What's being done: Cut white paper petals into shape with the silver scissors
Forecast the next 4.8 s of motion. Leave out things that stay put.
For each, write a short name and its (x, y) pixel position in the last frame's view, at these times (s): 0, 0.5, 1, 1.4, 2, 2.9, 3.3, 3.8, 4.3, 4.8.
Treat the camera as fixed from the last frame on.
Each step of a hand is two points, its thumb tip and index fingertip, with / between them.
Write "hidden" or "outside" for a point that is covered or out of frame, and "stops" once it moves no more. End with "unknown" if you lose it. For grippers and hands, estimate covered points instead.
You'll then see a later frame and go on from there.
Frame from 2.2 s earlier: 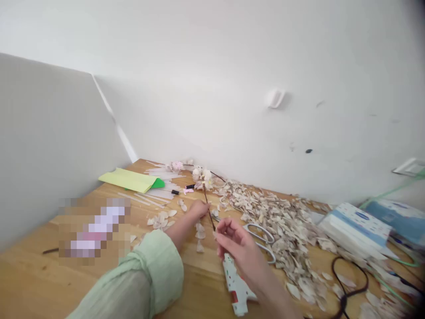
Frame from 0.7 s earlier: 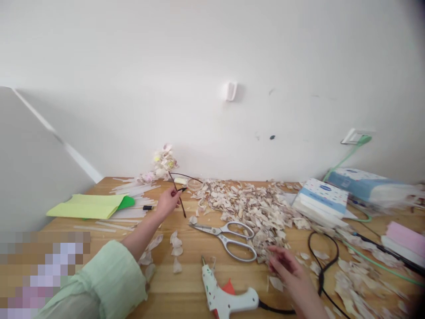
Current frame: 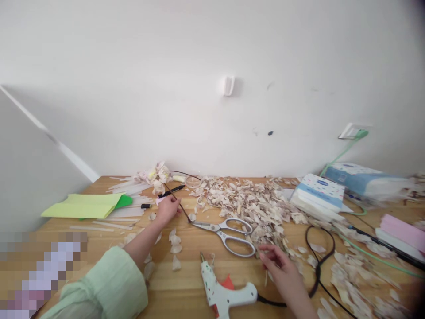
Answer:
white petal flower on a brown twig: (161, 175) (159, 183) (190, 166) (212, 163) (214, 160) (195, 141) (195, 149) stops
right hand: (260, 251)/(260, 249) (258, 252)/(260, 247) (239, 232)/(237, 230) (211, 197)/(212, 202) (215, 193)/(219, 198) (193, 158)/(194, 158) (191, 168)/(193, 168) (191, 170)/(193, 170) (194, 170)/(198, 167) (203, 175)/(204, 173)

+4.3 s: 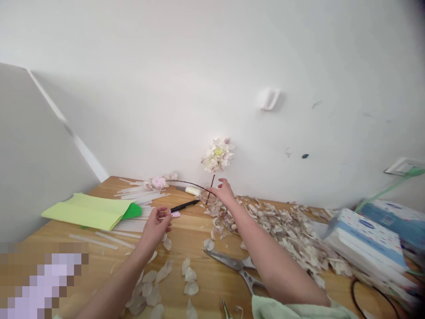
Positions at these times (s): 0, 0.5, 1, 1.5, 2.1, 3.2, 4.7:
left hand: (173, 213)/(167, 209) (169, 204)/(165, 199) (233, 256)/(238, 247) outside outside outside outside
right hand: (213, 184)/(217, 180) (232, 197)/(232, 193) (242, 263)/(242, 252) outside outside unknown

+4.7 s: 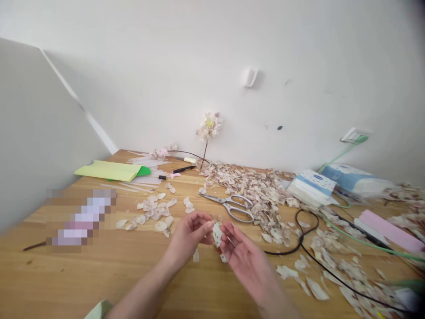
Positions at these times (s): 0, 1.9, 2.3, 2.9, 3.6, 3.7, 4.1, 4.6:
white hot glue gun with red trigger: (219, 239) (244, 234) (285, 233) (264, 250) (252, 250) stops
left hand: (218, 224)/(212, 223) (216, 278)/(214, 256) outside (271, 292)/(275, 283) (209, 208)/(225, 211) (210, 213)/(226, 215) (144, 176)/(144, 172) (128, 165)/(131, 170)
right hand: (231, 226)/(225, 222) (263, 245)/(250, 221) (301, 245)/(293, 222) (287, 255)/(271, 234) (233, 234)/(233, 222) (227, 222)/(226, 218) (248, 220)/(254, 236) (233, 227)/(230, 218)

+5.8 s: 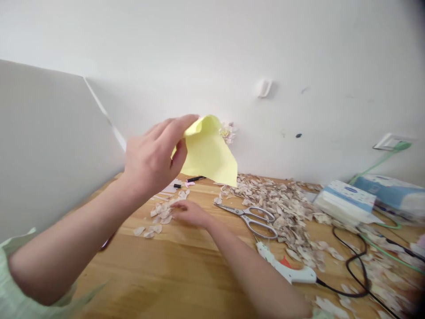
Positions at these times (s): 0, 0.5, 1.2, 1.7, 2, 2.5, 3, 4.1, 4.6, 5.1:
white hot glue gun with red trigger: (284, 269) (284, 269) (284, 269) (284, 269) (284, 269) (284, 269) (284, 269) (284, 269) (284, 270) (339, 245)
yellow paper sheet: (206, 152) (151, 147) (161, 142) (215, 240) (197, 277) (151, 171) (143, 186) (149, 187) stops
left hand: (177, 137)/(196, 119) (161, 142)/(170, 133) (164, 136)/(178, 125) (241, 278)/(257, 252) outside/(253, 292) (168, 164)/(180, 156) (177, 175)/(174, 175) (264, 264)/(259, 285) unknown
right hand: (175, 215)/(172, 210) (217, 213)/(214, 205) (211, 200)/(214, 201) unknown

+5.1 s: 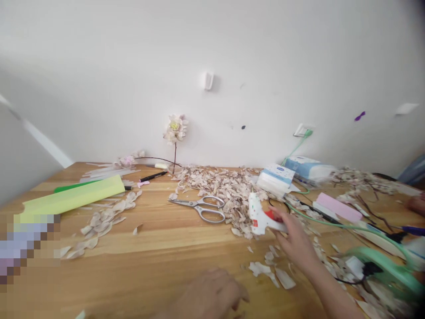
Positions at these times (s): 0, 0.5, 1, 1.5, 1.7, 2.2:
white hot glue gun with red trigger: (262, 217) (290, 205) (283, 208) (277, 210) stops
left hand: (241, 314)/(245, 307) (175, 250)/(165, 272) (174, 253)/(166, 273) stops
right hand: (274, 226)/(268, 210) (284, 207)/(286, 213) unknown

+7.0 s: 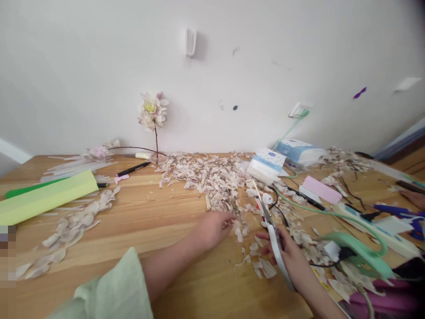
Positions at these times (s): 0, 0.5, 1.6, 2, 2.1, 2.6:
silver scissors: (270, 227) (272, 246) (220, 199) (226, 201) (224, 203) (226, 207)
white paper petal: (236, 226) (176, 204) (150, 212) stops
left hand: (230, 225)/(235, 221) (176, 204)/(177, 194) (179, 227)/(186, 230) (185, 224)/(186, 224) (188, 223)/(181, 219) (188, 229)/(188, 220)
right hand: (265, 241)/(264, 233) (270, 272)/(278, 265) (192, 211)/(204, 207) (191, 213)/(207, 215) (191, 215)/(206, 217) (193, 217)/(208, 218)

